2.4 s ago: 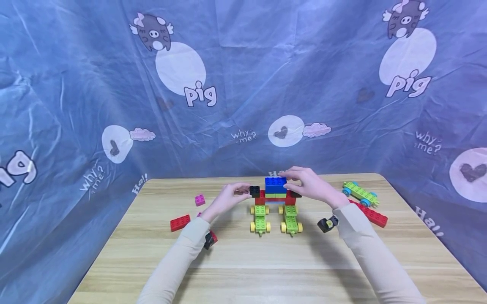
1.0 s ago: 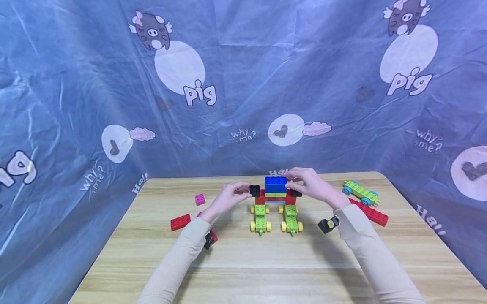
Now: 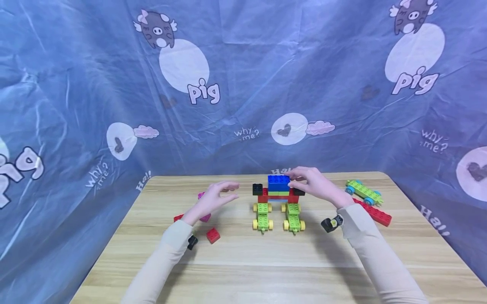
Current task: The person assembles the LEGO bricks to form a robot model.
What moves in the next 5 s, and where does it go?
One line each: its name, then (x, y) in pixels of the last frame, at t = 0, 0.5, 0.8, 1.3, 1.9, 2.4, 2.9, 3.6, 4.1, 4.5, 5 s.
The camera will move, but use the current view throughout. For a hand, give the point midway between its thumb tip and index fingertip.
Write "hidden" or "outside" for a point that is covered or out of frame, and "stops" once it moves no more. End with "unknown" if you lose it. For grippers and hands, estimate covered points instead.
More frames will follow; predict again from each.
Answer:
red rectangular brick: (178, 218) (178, 218) (178, 218) (184, 220) (184, 219) (182, 209) (192, 200) (215, 190) (233, 185) (246, 181) (258, 177)
left hand: (243, 193) (214, 202) (195, 209) (183, 221) (183, 222) (181, 212) (190, 204) (211, 192) (229, 187) (244, 182) (257, 178)

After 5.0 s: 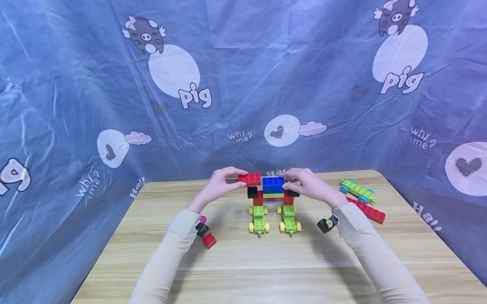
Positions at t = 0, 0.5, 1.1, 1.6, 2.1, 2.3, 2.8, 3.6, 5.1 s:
red rectangular brick: (250, 179) (256, 178) (260, 178) stops
left hand: (251, 180) (257, 179) (262, 177) (264, 179) stops

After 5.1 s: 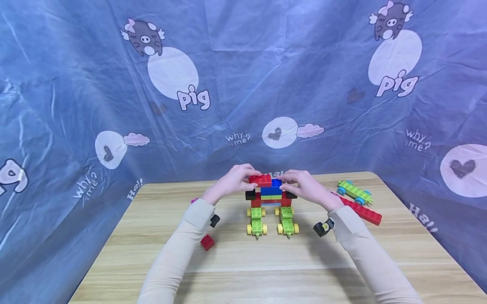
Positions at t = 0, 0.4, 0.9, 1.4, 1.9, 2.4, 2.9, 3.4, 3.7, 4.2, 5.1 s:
red rectangular brick: (370, 216) (370, 216) (370, 216) (370, 216) (370, 216) (370, 216) (367, 215) (368, 215) (369, 215) (370, 216) (343, 200)
right hand: (283, 184) (283, 184) (283, 185) (295, 186) (329, 190) (368, 201) (380, 216) (380, 219) (380, 220) (383, 218) (357, 202)

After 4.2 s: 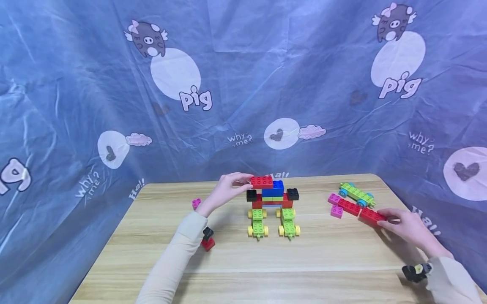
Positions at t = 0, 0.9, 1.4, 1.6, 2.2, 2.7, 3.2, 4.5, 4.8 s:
red rectangular brick: (372, 218) (346, 201) (325, 192) (318, 188) (301, 181) (289, 179) (283, 180) stops
right hand: (385, 220) (359, 204) (339, 194) (332, 190) (313, 182) (300, 180) (294, 181) (288, 182) (288, 183)

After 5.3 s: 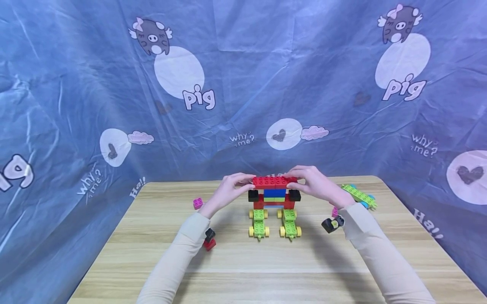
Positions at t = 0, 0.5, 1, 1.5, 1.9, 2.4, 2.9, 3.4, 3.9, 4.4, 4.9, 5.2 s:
red rectangular brick: (349, 209) (349, 209) (349, 209) (349, 209) (349, 209) (349, 209) (349, 209) (351, 210) (357, 214) (362, 220) stops
right hand: (290, 184) (290, 183) (289, 183) (290, 185) (303, 181) (337, 188) (360, 207) (362, 216) (368, 222) (374, 223) stops

